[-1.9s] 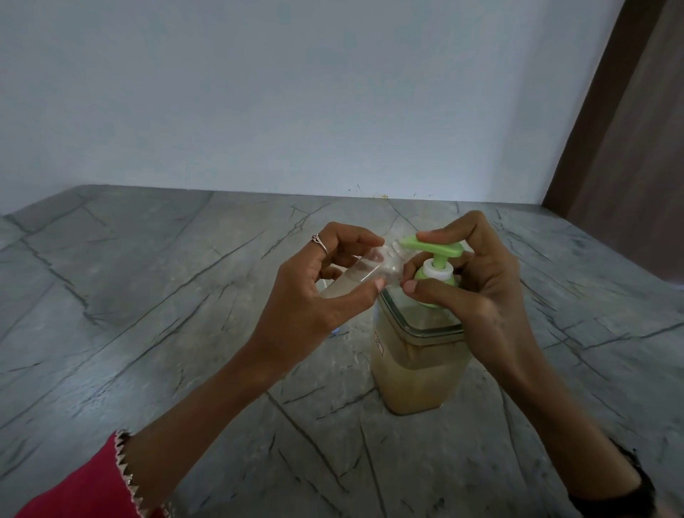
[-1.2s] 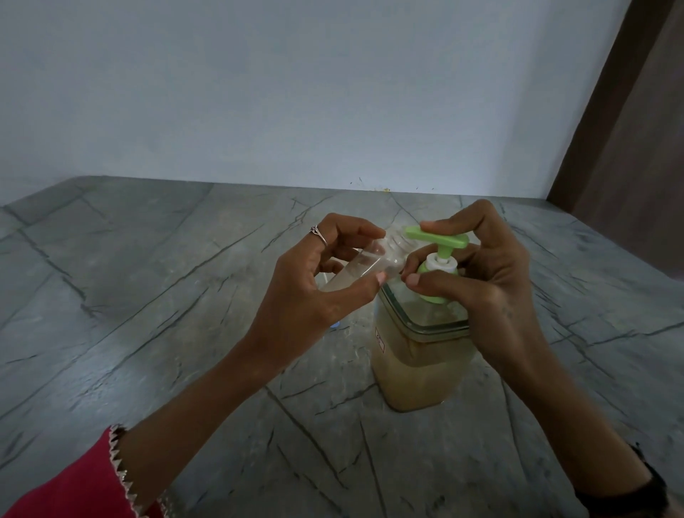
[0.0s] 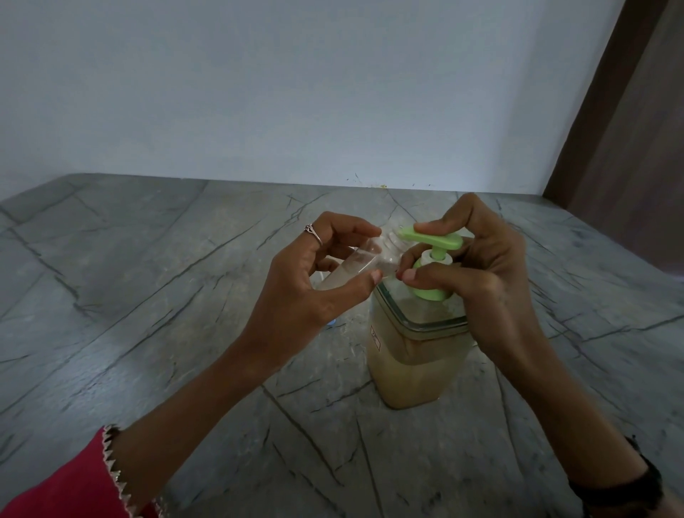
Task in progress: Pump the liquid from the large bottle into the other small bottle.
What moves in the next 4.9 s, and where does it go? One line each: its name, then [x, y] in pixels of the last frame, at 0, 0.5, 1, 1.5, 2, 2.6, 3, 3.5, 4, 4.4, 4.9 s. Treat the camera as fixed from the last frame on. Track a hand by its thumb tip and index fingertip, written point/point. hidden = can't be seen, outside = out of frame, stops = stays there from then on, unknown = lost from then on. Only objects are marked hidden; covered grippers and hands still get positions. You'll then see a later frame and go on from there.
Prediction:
left hand: [381, 268]/[380, 229] [380, 267]/[378, 222] [380, 263]/[380, 212] [380, 264]/[380, 217] [383, 269]/[387, 224] [383, 267]/[388, 220] [383, 271]/[387, 221] [382, 275]/[367, 206] [383, 278]/[371, 217] [384, 274]/[378, 211] [385, 274]/[371, 212]
right hand: [404, 267]/[423, 240] [400, 267]/[417, 214] [394, 265]/[417, 229] [398, 264]/[419, 224] [411, 250]/[424, 220] [414, 254]/[423, 219] [412, 252]/[420, 222] [414, 254]/[424, 224] [412, 248]/[417, 238] [412, 252]/[418, 225] [417, 250]/[422, 224]

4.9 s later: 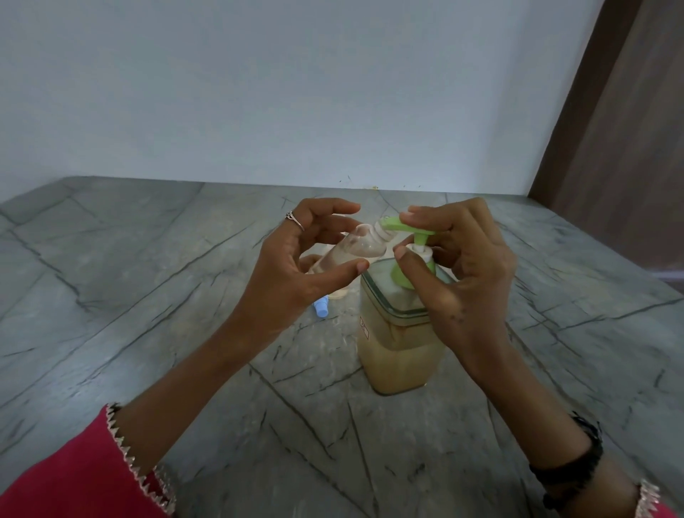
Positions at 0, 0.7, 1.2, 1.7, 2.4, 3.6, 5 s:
right hand: [400, 242]/[404, 217] [401, 243]/[410, 216] [400, 241]/[404, 239] [403, 241]/[411, 215] [403, 245]/[409, 220] [401, 242]/[404, 236] [403, 242]/[404, 223]

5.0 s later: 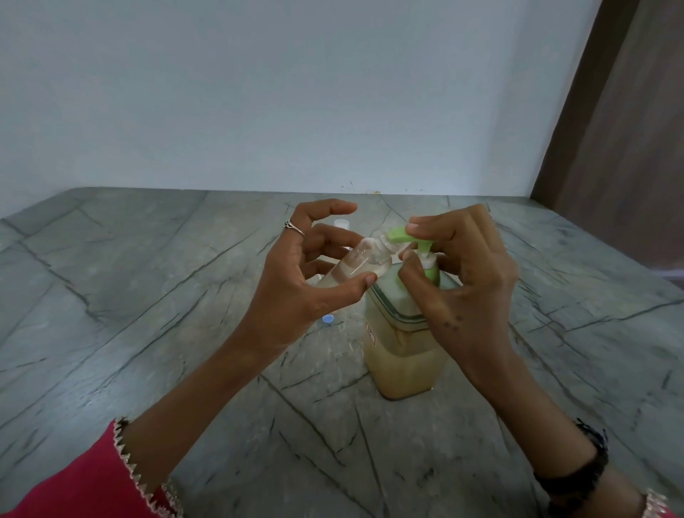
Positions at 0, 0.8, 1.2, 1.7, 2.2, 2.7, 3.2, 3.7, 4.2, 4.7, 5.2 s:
small clear plastic bottle: [356, 266] [355, 269] [357, 266] [358, 267] [359, 266] [360, 264] [357, 266] [355, 265] [359, 259] [322, 275] [269, 280]
left hand: [376, 280]/[355, 210] [377, 283]/[353, 211] [375, 283]/[353, 212] [373, 284]/[353, 214] [382, 284]/[354, 210] [381, 284]/[352, 212] [375, 283]/[351, 214] [373, 283]/[348, 213] [372, 279]/[347, 209] [341, 291]/[309, 221] [288, 280]/[253, 226]
right hand: [408, 248]/[409, 230] [404, 246]/[412, 241] [408, 250]/[411, 226] [402, 248]/[412, 242] [405, 248]/[413, 244] [408, 246]/[411, 229] [405, 245]/[411, 241] [404, 242]/[413, 244] [411, 241]/[411, 222] [339, 272]/[331, 270] [276, 277]/[278, 267]

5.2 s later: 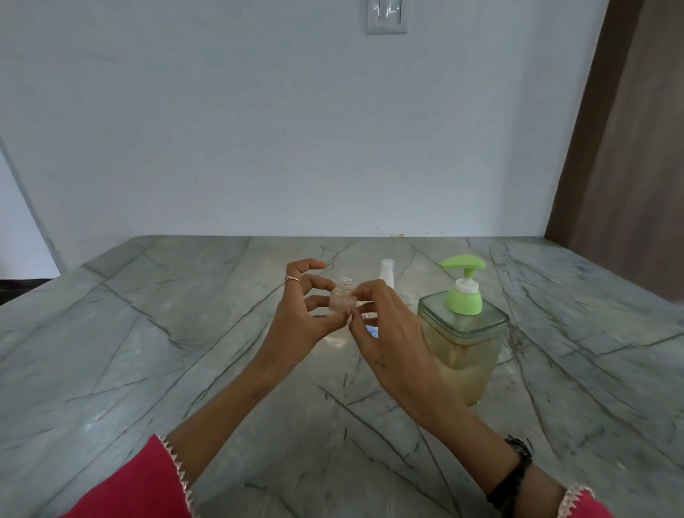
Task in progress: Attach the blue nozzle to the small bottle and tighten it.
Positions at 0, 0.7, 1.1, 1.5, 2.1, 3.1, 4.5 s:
small clear plastic bottle: [341, 308] [331, 328] [331, 328] [330, 329] [332, 331] [345, 345] [350, 343]
blue spray nozzle with tube: [372, 331] [372, 331] [372, 331] [368, 323] [377, 291] [347, 309] [352, 307]
left hand: [355, 308]/[329, 265] [344, 322]/[316, 283] [342, 325]/[315, 287] [342, 326]/[317, 289] [341, 328]/[321, 292] [358, 342]/[339, 297] [360, 339]/[342, 297]
right hand: [347, 305]/[349, 296] [368, 325]/[362, 290] [360, 321]/[358, 300] [370, 339]/[361, 318] [403, 312]/[377, 278] [346, 310]/[341, 293] [331, 320]/[363, 291]

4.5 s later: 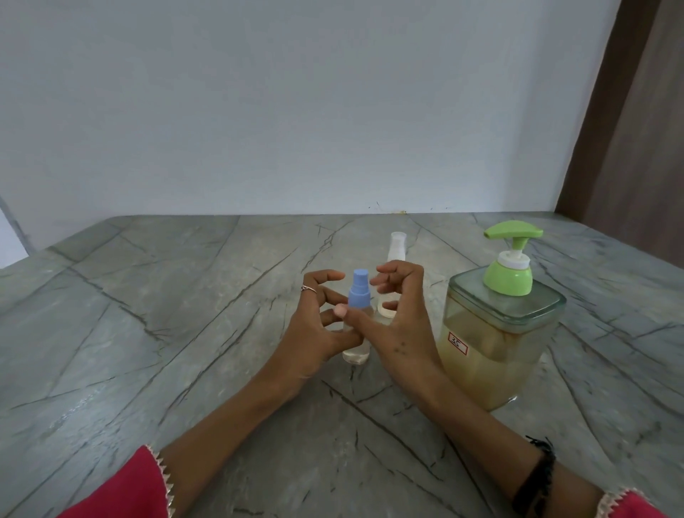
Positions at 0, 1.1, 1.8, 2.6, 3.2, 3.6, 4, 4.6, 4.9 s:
small clear plastic bottle: [357, 332] [363, 333] [359, 327] [345, 294] stops
blue spray nozzle with tube: [360, 289] [368, 288] [361, 284] [346, 259] stops
large bottle with green pump: [499, 330] [499, 330] [499, 330] [499, 330] [499, 330] [499, 330] [503, 325] [512, 317] [493, 292]
left hand: [369, 327]/[347, 278] [375, 327]/[345, 272] [376, 317]/[337, 268] [338, 324]/[343, 310] [354, 316]/[355, 309] [420, 365]/[406, 304] [476, 391]/[445, 300] [501, 370]/[466, 315] [484, 339]/[454, 287]
right hand: [335, 306]/[373, 270] [345, 294]/[378, 265] [357, 291]/[381, 274] [357, 336]/[351, 300] [366, 314]/[348, 305] [425, 327]/[402, 299] [468, 334]/[536, 286] [511, 343]/[536, 264] [496, 313]/[519, 249]

